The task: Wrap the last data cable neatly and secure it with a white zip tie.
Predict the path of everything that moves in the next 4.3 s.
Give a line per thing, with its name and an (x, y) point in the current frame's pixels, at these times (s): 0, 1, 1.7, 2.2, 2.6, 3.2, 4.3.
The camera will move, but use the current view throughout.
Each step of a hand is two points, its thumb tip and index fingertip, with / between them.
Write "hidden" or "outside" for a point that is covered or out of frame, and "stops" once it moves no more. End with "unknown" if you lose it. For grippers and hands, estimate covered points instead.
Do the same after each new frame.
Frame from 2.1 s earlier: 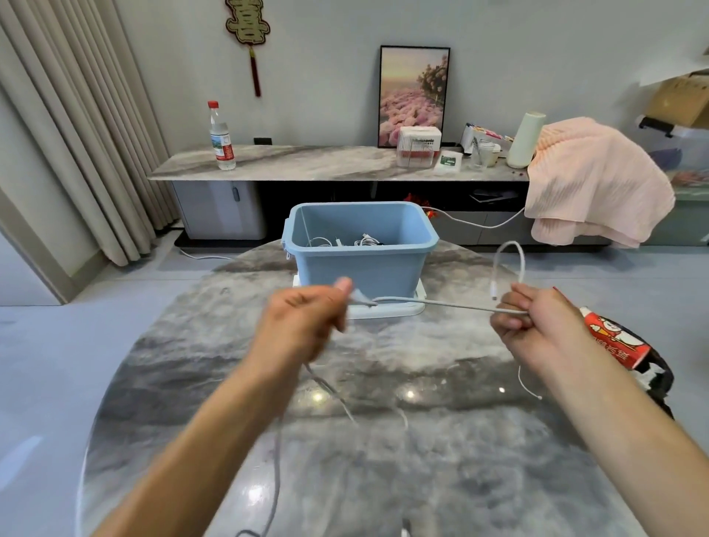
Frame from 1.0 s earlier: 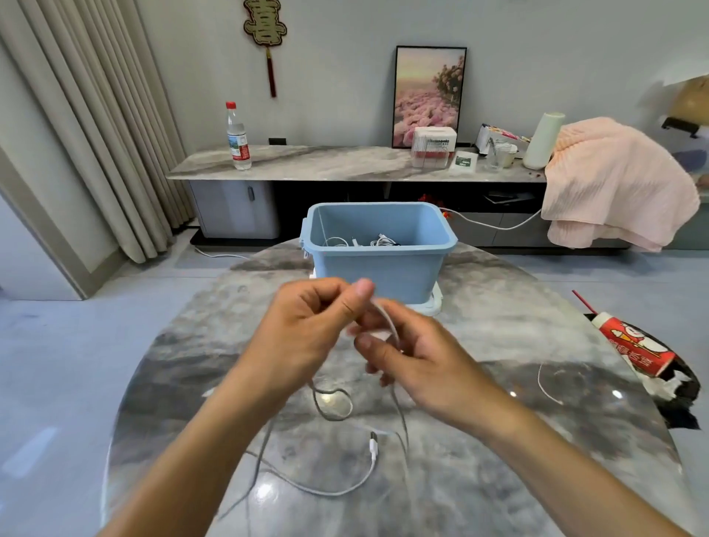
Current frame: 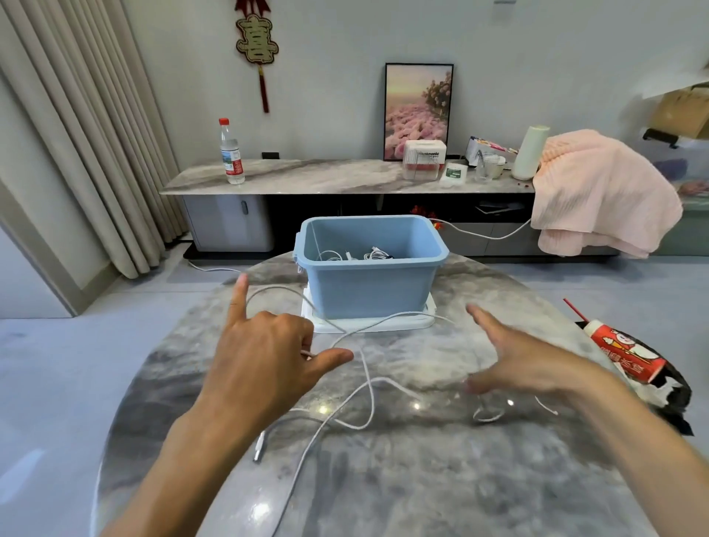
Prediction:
white data cable: (366, 376) (415, 395) (399, 391) (410, 362) (410, 357) (393, 405) (355, 376)
left hand: (358, 344)/(290, 359) (345, 325)/(343, 352) (329, 314)/(315, 358) (312, 285)/(328, 293) (377, 332)/(393, 321) (355, 363)/(378, 373) (356, 317)/(370, 316)
right hand: (465, 390)/(464, 305) (474, 296)/(469, 265) (517, 322)/(513, 294) (353, 359)/(347, 377) (362, 370)/(366, 386) (380, 381)/(418, 411) (350, 386)/(366, 390)

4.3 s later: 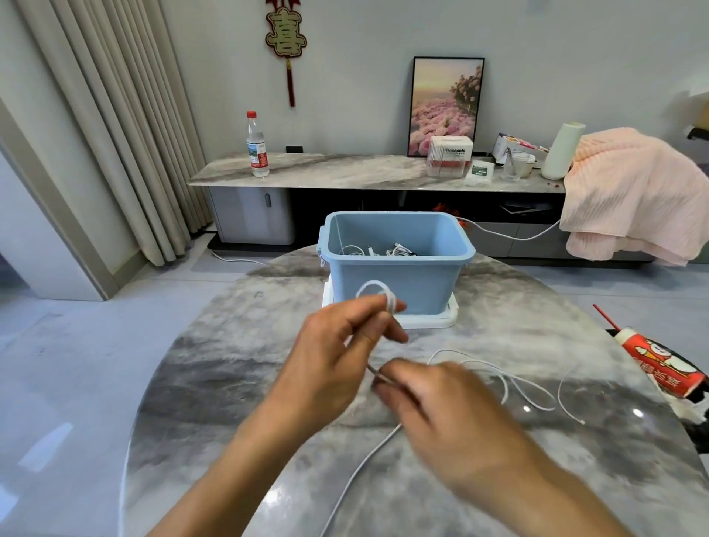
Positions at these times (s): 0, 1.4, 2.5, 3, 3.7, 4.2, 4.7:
white data cable: (382, 371) (387, 321) (414, 369) (425, 347) (418, 327) (415, 353) (360, 292)
left hand: (384, 312)/(398, 311) (380, 340)/(389, 346) (406, 369)/(438, 381) (409, 321)/(432, 346) (423, 348)/(418, 357) (402, 325)/(431, 356) (367, 300)/(385, 305)
right hand: (377, 380)/(392, 385) (384, 393)/(393, 416) (454, 344)/(451, 343) (466, 306)/(463, 310) (414, 363)/(442, 377) (432, 314)/(413, 350) (361, 400)/(337, 409)

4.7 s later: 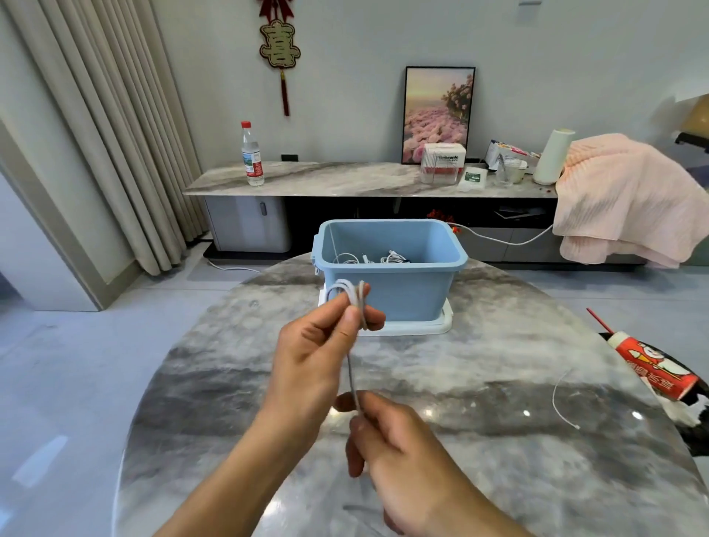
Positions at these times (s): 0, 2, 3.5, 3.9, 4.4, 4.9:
white data cable: (351, 301) (152, 237) (399, 322) (412, 357) (357, 320) (331, 285)
left hand: (357, 309)/(376, 314) (151, 243)/(166, 220) (406, 344)/(408, 357) (395, 348)/(410, 376) (337, 302)/(376, 300) (341, 304)/(337, 322)
right hand: (353, 410)/(329, 419) (475, 426)/(478, 419) (390, 386)/(395, 415) (430, 342)/(433, 355) (374, 359)/(354, 381) (361, 468)/(370, 482)

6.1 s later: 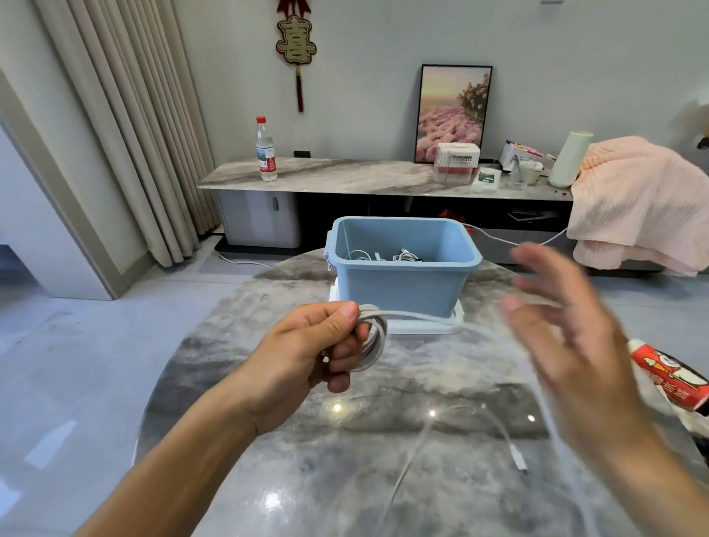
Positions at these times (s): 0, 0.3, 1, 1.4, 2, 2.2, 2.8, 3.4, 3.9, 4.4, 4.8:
white data cable: (372, 335) (373, 337) (368, 323) (406, 327) (388, 329) (362, 310) (419, 370) (388, 323) (373, 318) (394, 339) (409, 350)
left hand: (361, 311)/(366, 344) (365, 308)/(366, 348) (355, 307)/(388, 303) (413, 348)/(412, 373) (373, 307)/(393, 318) (360, 300)/(383, 306) (404, 344)/(437, 377) (394, 336)/(390, 363) (351, 296)/(389, 303) (397, 355)/(402, 368) (393, 318)/(418, 353)
right hand: (482, 321)/(483, 273) (487, 308)/(448, 284) (384, 386)/(364, 358) (401, 373)/(419, 358) (401, 360)/(400, 377) (361, 393)/(359, 402) (469, 315)/(466, 337) (367, 396)/(386, 399) (416, 350)/(406, 376) (393, 409)/(397, 398) (446, 323)/(426, 328)

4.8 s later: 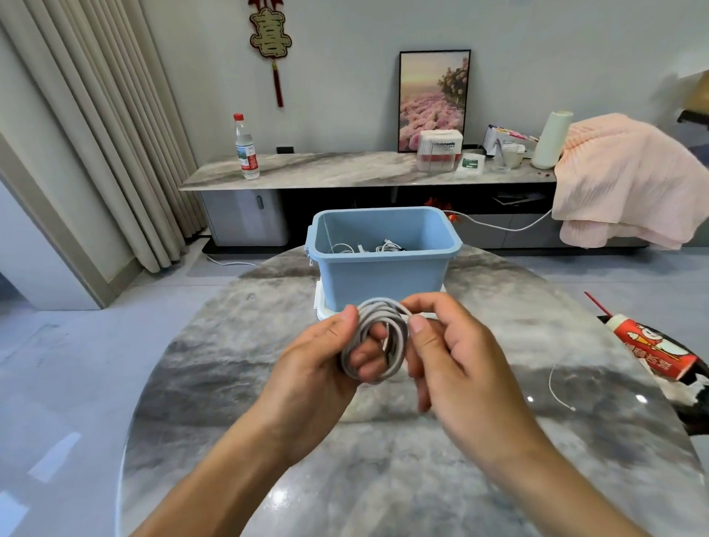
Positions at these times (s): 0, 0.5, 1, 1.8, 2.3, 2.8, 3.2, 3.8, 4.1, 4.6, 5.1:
white data cable: (376, 339) (362, 337) (356, 349) (346, 363) (357, 355) (351, 356) (374, 377) (372, 372) (376, 370) (364, 354) (325, 327)
white zip tie: (549, 384) (549, 384) (549, 384) (549, 384) (549, 384) (549, 384) (549, 384) (549, 384) (553, 379) (518, 377) (388, 370)
left hand: (358, 308)/(385, 340) (346, 302)/(373, 335) (338, 309)/(369, 333) (349, 298)/(386, 315) (352, 308)/(393, 317) (346, 298)/(379, 319) (367, 324)/(409, 333) (378, 333)/(399, 335) (385, 335)/(401, 336) (357, 311)/(383, 323) (315, 286)/(332, 286)
right hand: (410, 309)/(392, 316) (370, 343)/(351, 341) (354, 360)/(352, 347) (366, 366)/(346, 350) (361, 348)/(376, 330) (365, 354)/(363, 313) (390, 345)/(397, 350) (505, 333)/(502, 339) (551, 397)/(558, 399) (495, 347)/(504, 353) (490, 392)/(499, 393)

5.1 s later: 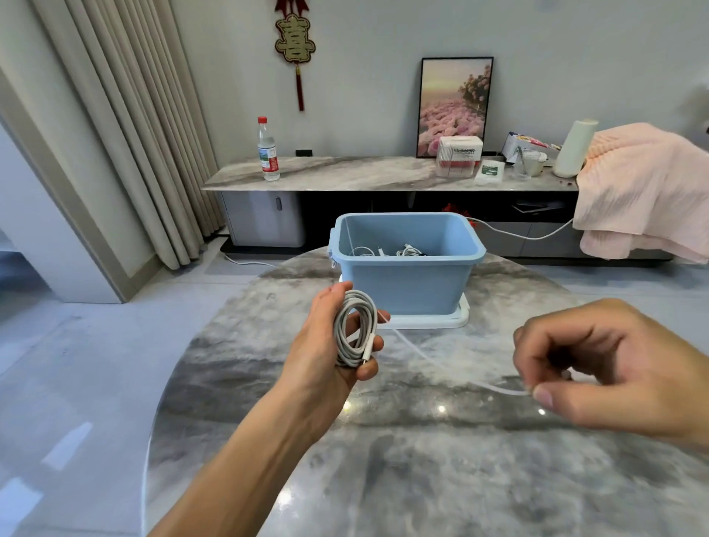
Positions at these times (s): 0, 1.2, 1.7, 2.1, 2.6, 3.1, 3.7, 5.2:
white data cable: (356, 329) (393, 351) (390, 350) (392, 360) (373, 349) (367, 345) (394, 356) (364, 345)
white zip tie: (454, 373) (414, 341) (399, 330) (411, 332) (385, 334) (369, 331) (404, 312) (380, 336)
left hand: (348, 288)/(364, 288) (391, 307)/(384, 286) (384, 308)/(413, 309) (397, 311)/(414, 327) (379, 304)/(391, 309) (368, 300)/(385, 304) (398, 304)/(423, 338) (373, 302)/(387, 306)
right hand: (536, 400)/(545, 402) (448, 373)/(458, 382) (429, 343)/(426, 327) (428, 341)/(426, 319) (419, 352)/(413, 325) (408, 370)/(396, 357) (434, 338)/(423, 293) (420, 358)/(416, 341)

